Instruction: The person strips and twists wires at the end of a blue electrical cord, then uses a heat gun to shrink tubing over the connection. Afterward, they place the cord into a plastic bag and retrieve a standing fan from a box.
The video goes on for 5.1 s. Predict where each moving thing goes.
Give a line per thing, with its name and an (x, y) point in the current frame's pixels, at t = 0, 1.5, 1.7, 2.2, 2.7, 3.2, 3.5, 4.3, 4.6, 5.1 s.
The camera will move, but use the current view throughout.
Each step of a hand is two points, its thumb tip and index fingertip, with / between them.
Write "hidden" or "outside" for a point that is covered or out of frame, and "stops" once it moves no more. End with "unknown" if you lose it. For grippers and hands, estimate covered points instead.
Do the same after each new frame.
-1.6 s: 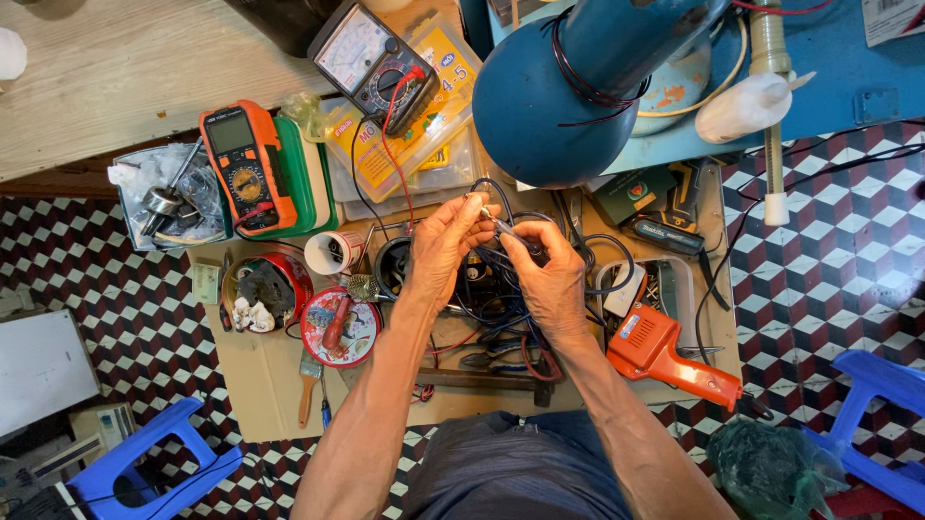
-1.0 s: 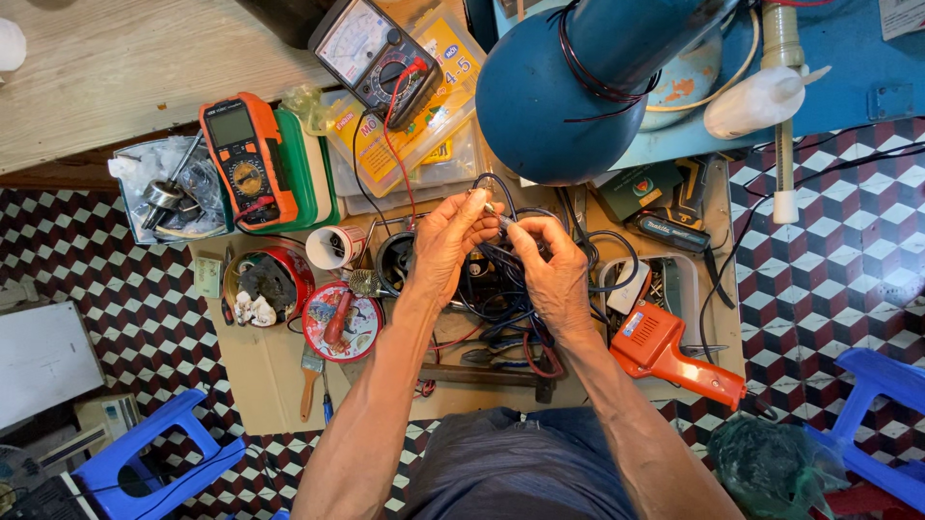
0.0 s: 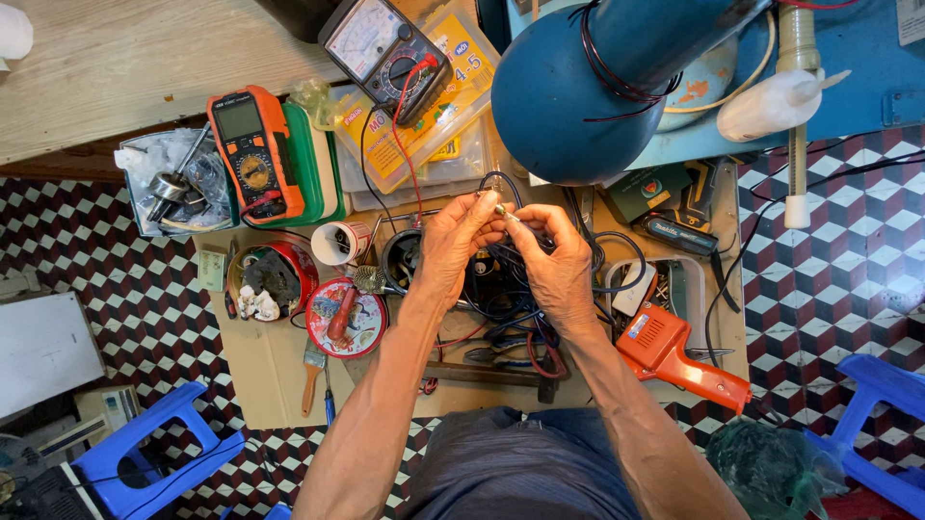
left hand: (488, 199)/(497, 200) (489, 201)/(499, 207) (490, 203)/(500, 207) (492, 205)/(503, 207) (501, 206)/(512, 208) stops
right hand: (512, 225)/(518, 217) (540, 254)/(544, 234) (522, 239)/(526, 219) (514, 233)/(523, 218) (523, 223)/(516, 213) (516, 231)/(526, 220) (517, 230)/(532, 219) (518, 237)/(516, 232) (516, 237)/(530, 221) (532, 230)/(520, 232)

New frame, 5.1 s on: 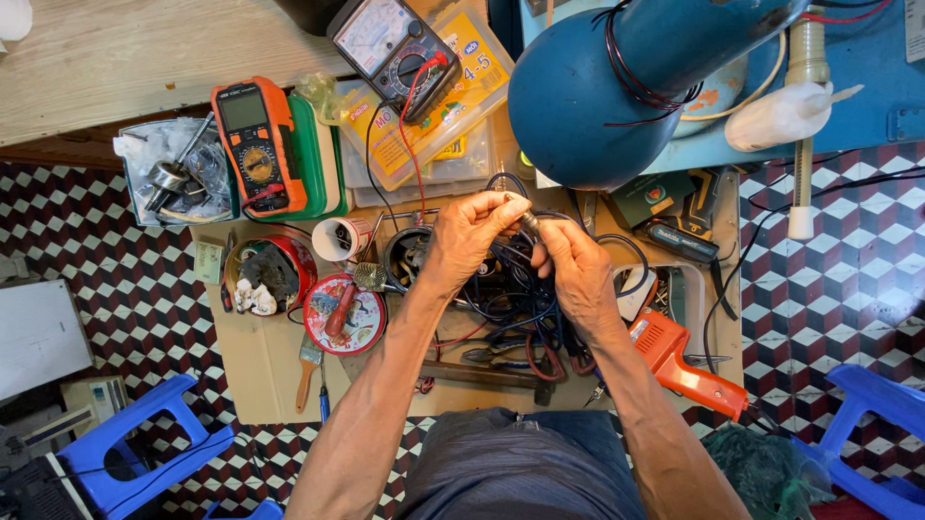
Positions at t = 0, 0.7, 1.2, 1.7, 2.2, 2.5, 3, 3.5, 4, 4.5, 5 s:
blue coiled cord with metal plugs: (517, 286) (522, 286) (519, 288) (517, 297) (489, 304) stops
left hand: (517, 207)/(524, 206) (522, 206)/(530, 210) (522, 203)/(532, 207) (522, 205)/(532, 209) (501, 216)/(513, 213) (502, 212)/(518, 214) (506, 213)/(519, 216) (505, 216)/(519, 214) (512, 221)/(521, 225) (512, 221)/(522, 223) (510, 211)/(520, 214)
right hand: (544, 230)/(530, 231) (543, 238)/(539, 226) (556, 225)/(534, 233) (546, 230)/(536, 240) (511, 246)/(524, 244) (521, 242)/(515, 242) (520, 245)/(515, 240) (509, 250)/(519, 249) (513, 245)/(529, 242) stops

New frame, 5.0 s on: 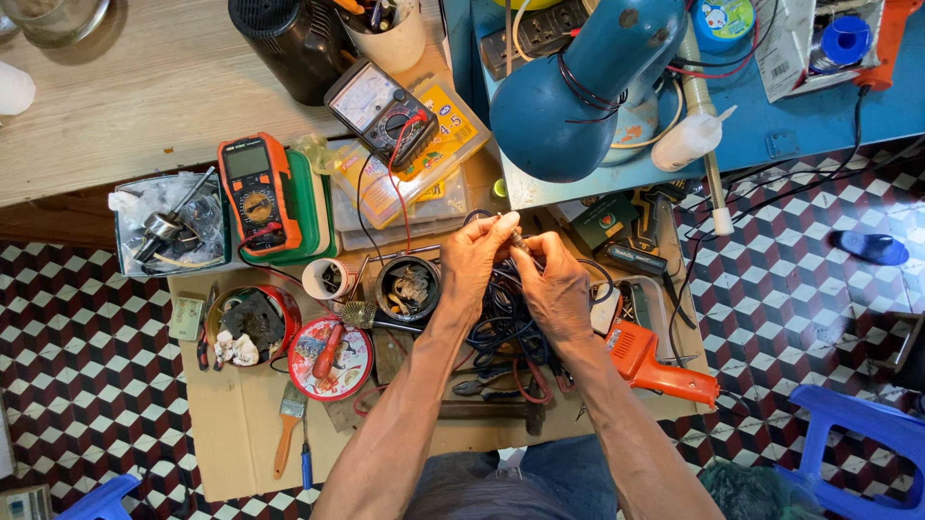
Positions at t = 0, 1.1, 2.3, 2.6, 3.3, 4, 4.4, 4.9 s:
left hand: (511, 219)/(517, 223) (546, 242)/(568, 254) (557, 249)/(568, 257) (550, 247)/(564, 251) (552, 250)/(564, 246) (555, 253)/(559, 241) (559, 255)/(563, 246) (552, 250)/(562, 241)
right hand: (515, 250)/(529, 250) (564, 222)/(543, 228) (578, 222)/(558, 227) (578, 226)/(560, 227) (574, 231)/(559, 231) (578, 223)/(571, 219) (580, 224)/(566, 220) (575, 222)/(558, 214)

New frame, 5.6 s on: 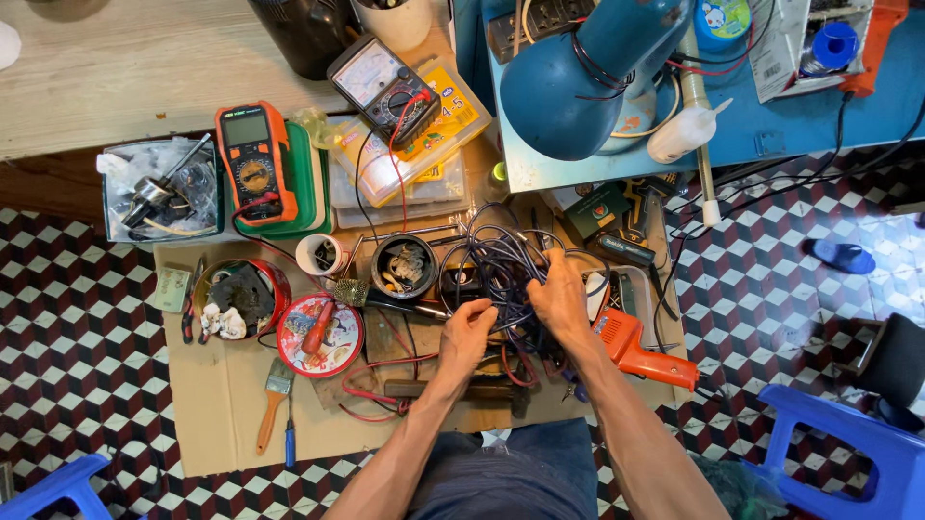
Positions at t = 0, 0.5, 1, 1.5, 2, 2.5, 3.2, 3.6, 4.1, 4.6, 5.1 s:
blue coiled cord with metal plugs: (512, 280) (554, 332) (593, 373) (601, 377) (585, 368) (556, 472) outside outside (200, 459) (104, 357) (224, 347)
black microphone with gold mesh head: (393, 303) (393, 303) (393, 303) (403, 306) (382, 368) (502, 389) outside outside (257, 425) (170, 371) (227, 375)
translucent yellowish plastic bag: (315, 127) (315, 127) (315, 127) (315, 127) (315, 127) (315, 127) (315, 127) (315, 127) (315, 127) (315, 127) (335, 114)
left hand: (494, 310)/(489, 300) (452, 327)/(442, 306) (442, 327)/(453, 318) (449, 306)/(442, 305) (432, 418)/(434, 424) (527, 499)/(498, 462) outside outside (223, 455)/(255, 400) (146, 369)/(179, 328) (180, 377)/(179, 342)
right hand: (535, 281)/(545, 257) (596, 354)/(618, 323) (647, 417)/(699, 391) (674, 423)/(714, 375) (646, 383)/(682, 341) (571, 485)/(578, 413) outside outside (234, 519)/(188, 429) (104, 428)/(61, 373) (327, 135)/(316, 100)

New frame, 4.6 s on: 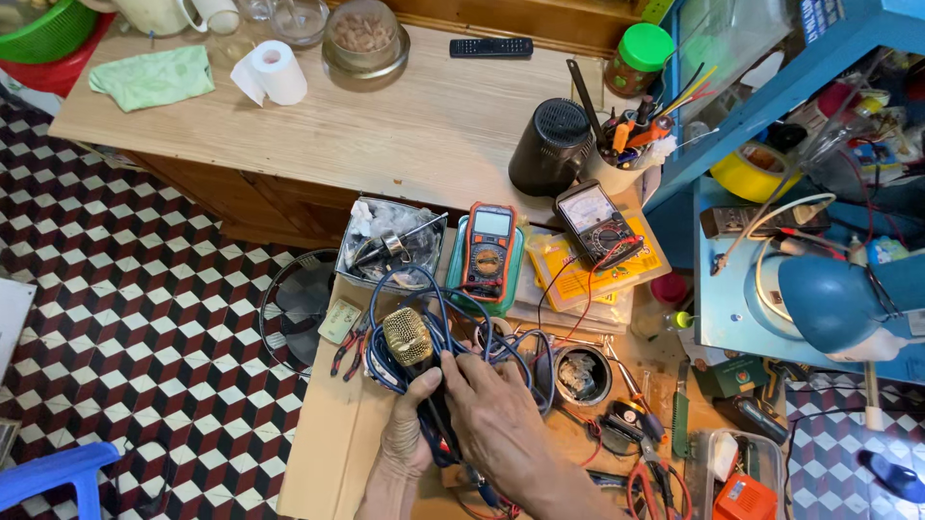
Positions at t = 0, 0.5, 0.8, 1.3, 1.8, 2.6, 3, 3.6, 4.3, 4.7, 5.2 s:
blue coiled cord with metal plugs: (434, 358) (437, 389) (429, 417) (438, 412) outside outside outside outside outside outside outside
black microphone with gold mesh head: (428, 390) (407, 415) (387, 449) (397, 437) (504, 494) outside outside outside outside outside outside
translucent yellowish plastic bag: (535, 246) (545, 246) (545, 224) (643, 221) outside outside outside outside outside outside outside
left hand: (436, 379)/(448, 358) (409, 401)/(396, 375) (386, 401)/(366, 374) (406, 420)/(413, 402) (523, 494)/(537, 473) outside outside outside outside outside outside
right hand: (454, 405)/(447, 355) (546, 259)/(548, 236) (544, 213)/(548, 213) (717, 276)/(706, 296) outside outside outside outside outside outside outside

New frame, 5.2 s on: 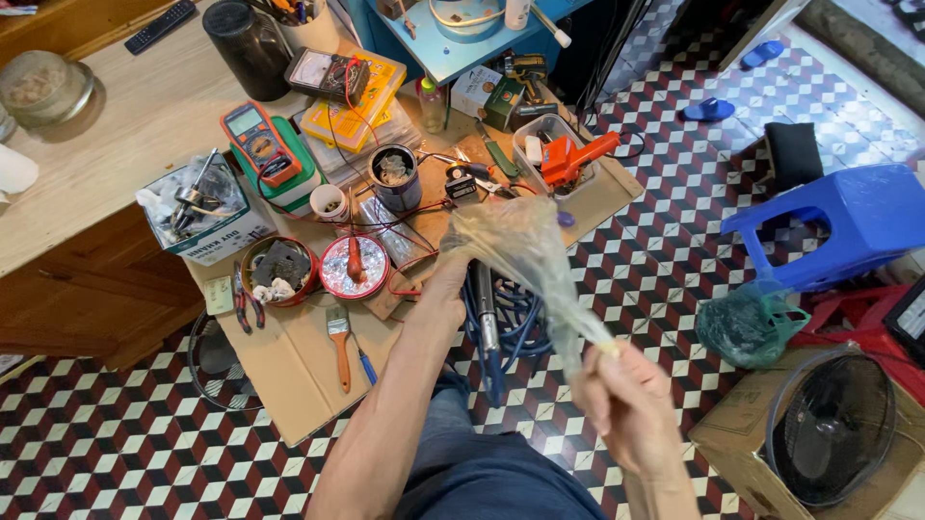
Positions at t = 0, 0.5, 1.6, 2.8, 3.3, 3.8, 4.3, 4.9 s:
blue coiled cord with metal plugs: (509, 312) (473, 274) (463, 196) (473, 177) (477, 177) (471, 190) (451, 204) (449, 210)
black microphone with gold mesh head: (483, 289) (409, 255) hidden hidden hidden hidden hidden hidden
translucent yellowish plastic bag: (517, 260) (463, 254) (459, 194) (474, 179) (475, 178) (463, 188) (461, 204) (466, 207)
left hand: (489, 241)/(492, 239) (450, 211)/(453, 215) (445, 242)/(446, 238) (421, 176)/(426, 182) (464, 163)/(437, 139) (466, 168)/(474, 170) (506, 185)/(500, 199) (484, 172)/(502, 175)
right hand: (614, 357)/(599, 372) (510, 309)/(521, 322) (523, 141)/(516, 145) (496, 154)/(498, 154) (502, 166)/(504, 161) (499, 170)/(500, 167) (482, 161)/(484, 172) (504, 168)/(506, 171)

